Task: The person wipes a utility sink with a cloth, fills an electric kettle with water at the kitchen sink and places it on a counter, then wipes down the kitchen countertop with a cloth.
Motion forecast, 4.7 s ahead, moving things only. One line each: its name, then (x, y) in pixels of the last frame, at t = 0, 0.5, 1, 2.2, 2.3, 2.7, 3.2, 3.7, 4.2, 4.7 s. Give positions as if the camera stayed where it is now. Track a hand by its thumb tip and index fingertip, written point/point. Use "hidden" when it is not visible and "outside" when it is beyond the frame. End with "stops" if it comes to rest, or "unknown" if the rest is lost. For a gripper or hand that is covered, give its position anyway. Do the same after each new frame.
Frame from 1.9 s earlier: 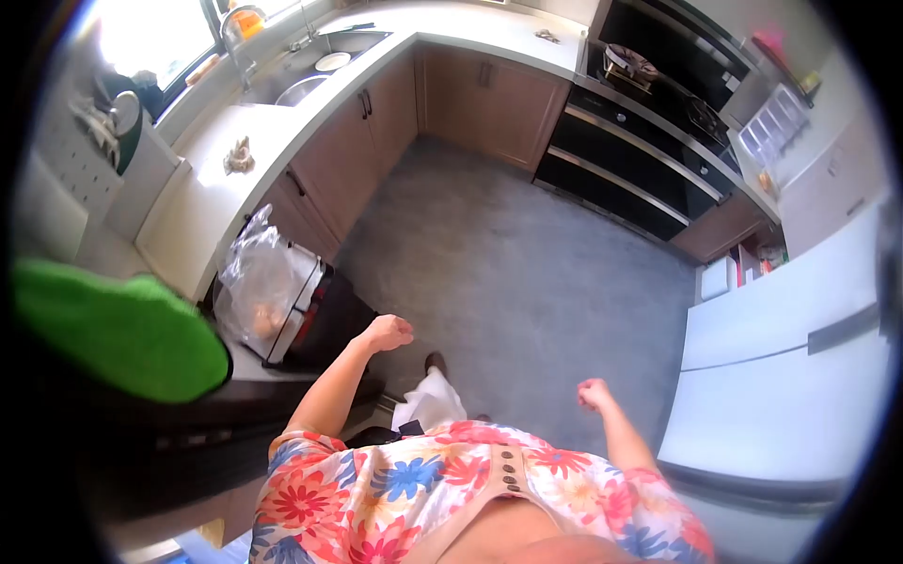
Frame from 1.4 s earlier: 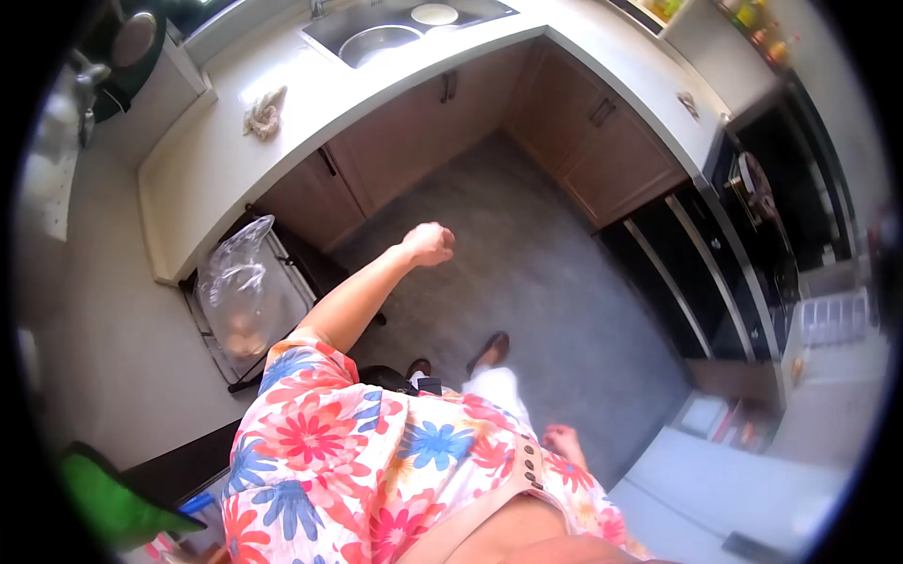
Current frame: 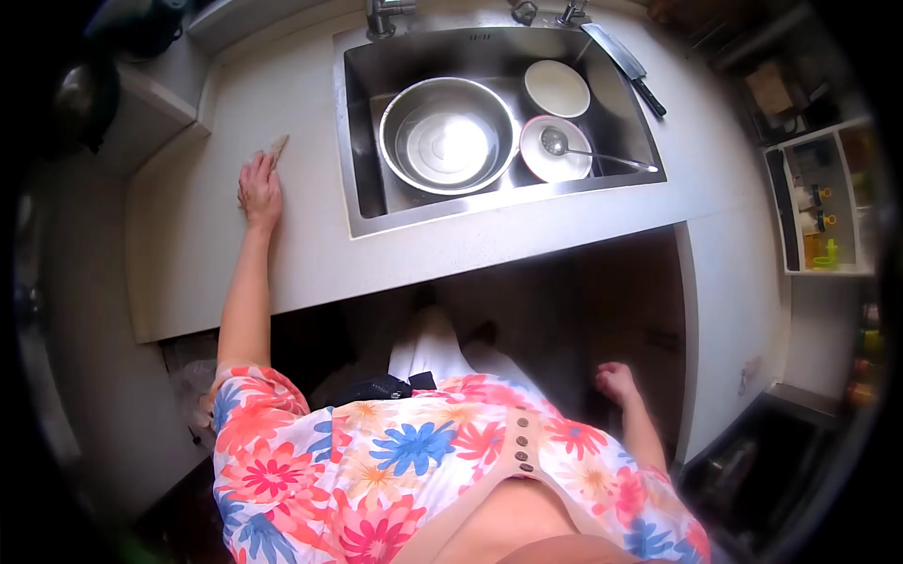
light gray dishcloth: (271, 155) (372, 198) (678, 201) (724, 261) (738, 299) (768, 325) (768, 343) (729, 416) (717, 188) (608, 188)
left hand: (273, 173)/(272, 154) (367, 218)/(376, 197) (667, 218)/(680, 204) (675, 212)/(689, 206) (675, 211)/(689, 206) (677, 211)/(688, 207) (679, 214)/(690, 209) (679, 213)/(688, 209) (669, 210)/(684, 199) (629, 205)/(625, 157)
right hand: (603, 376)/(599, 369) (652, 239)/(646, 233) (690, 227)/(677, 220) (723, 273)/(728, 262) (734, 306)/(740, 296) (761, 329)/(761, 331) (759, 342)/(759, 348) (722, 411)/(727, 412) (706, 193)/(710, 189) (619, 176)/(612, 166)

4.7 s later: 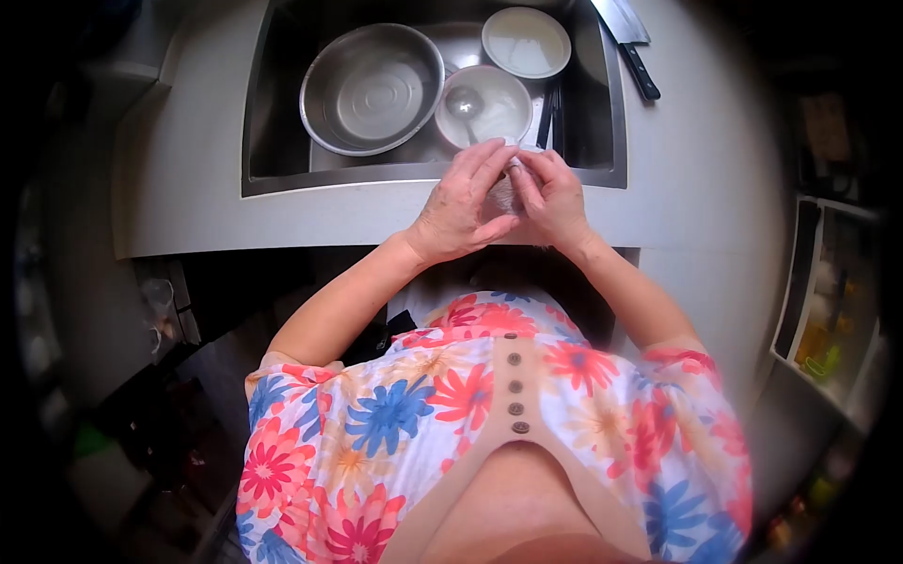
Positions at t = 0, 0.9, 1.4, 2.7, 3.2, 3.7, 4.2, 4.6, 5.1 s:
light gray dishcloth: (508, 183) (179, 161) stops
steel ladle: (468, 124) (440, 119) (441, 111) (360, 43) (39, 198) hidden hidden hidden hidden
left hand: (511, 217)/(514, 149) (160, 165)/(154, 155) (167, 169)/(157, 156) (275, 129)/(274, 110) unknown
right hand: (515, 172)/(515, 156) (406, 157)/(393, 140) (414, 141)/(417, 129) (365, 91)/(385, 96) (201, 144)/(197, 128) (284, 152)/(289, 144) unknown

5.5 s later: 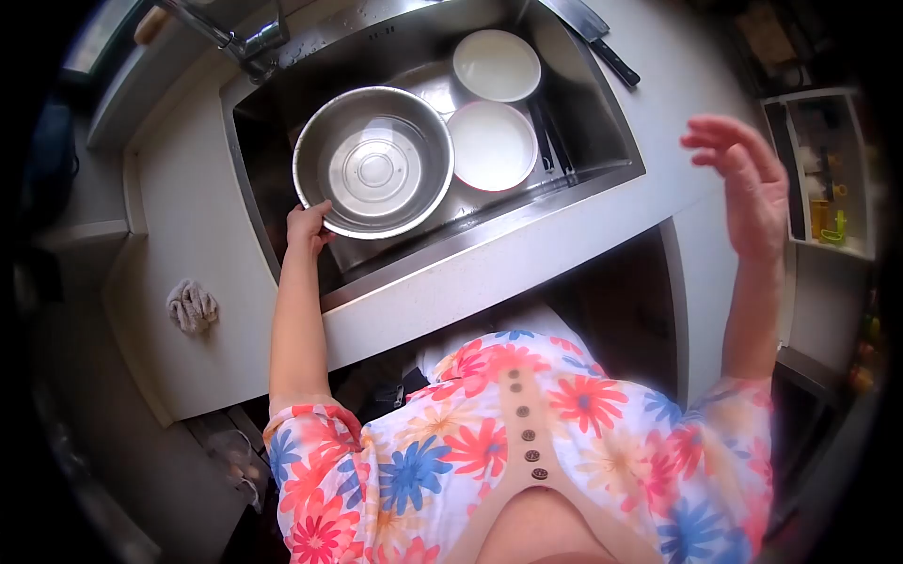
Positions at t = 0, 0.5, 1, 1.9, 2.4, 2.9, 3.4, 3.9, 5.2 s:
large steel basin: (372, 162) (363, 145) (368, 124) (182, 194) (171, 161) stops
white bowl with red rim: (491, 145) (491, 145) (491, 145) (491, 145) (491, 145) (491, 147) (446, 114) (497, 49) (506, 70)
left hand: (327, 208)/(323, 202) (300, 134)/(303, 124) (364, 93)/(371, 59) (164, 275)/(155, 267) (162, 234)/(169, 230) (459, 160)/(455, 162) (392, 109)/(400, 84) (458, 67)/(458, 61) (273, 372)/(255, 351)
right hand: (745, 162)/(717, 130) (687, 219)/(676, 208) (677, 206)/(667, 199) (602, 186)/(594, 184) (609, 185)/(602, 182) (651, 250)/(645, 244) (667, 246)/(660, 243) (677, 274)/(669, 270) (552, 426)/(554, 416)

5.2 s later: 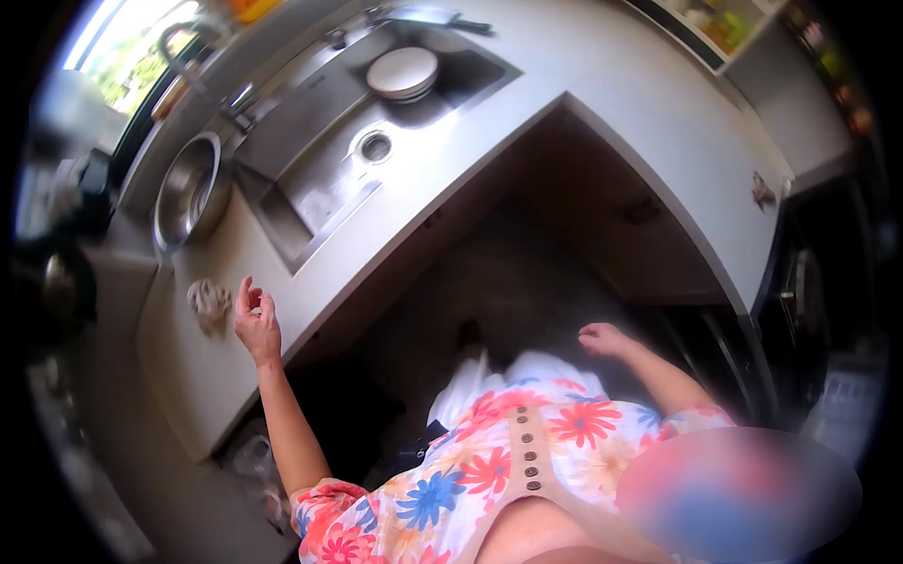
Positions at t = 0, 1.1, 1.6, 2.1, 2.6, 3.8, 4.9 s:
light gray dishcloth: (209, 303) (248, 289) (247, 242) (348, 81) (417, 24) (476, 19) (474, 26)
cleaver with black handle: (440, 17) (440, 17) (440, 17) (432, 18) (433, 38) outside hidden
left hand: (268, 294)/(253, 276) (247, 294)/(235, 286) (239, 240)/(241, 233) (340, 76)/(338, 77) (408, 22)/(401, 15) (475, 18)/(474, 6) (470, 24)/(469, 6)
right hand: (582, 340)/(582, 334) (538, 391)/(540, 385) (500, 154)/(497, 152) (468, 28)/(469, 26) (472, 24)/(465, 25) outside outside

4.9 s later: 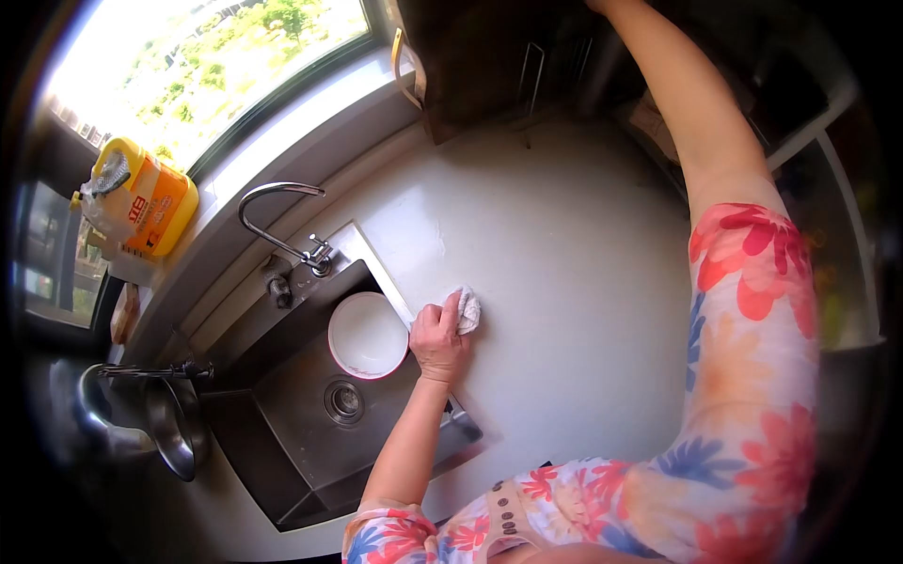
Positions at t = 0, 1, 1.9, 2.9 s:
light gray dishcloth: (464, 310) (451, 464) outside hidden
left hand: (454, 324)/(457, 293) (437, 490)/(449, 483) outside unknown
right hand: outside (539, 499)/(531, 490) outside unknown

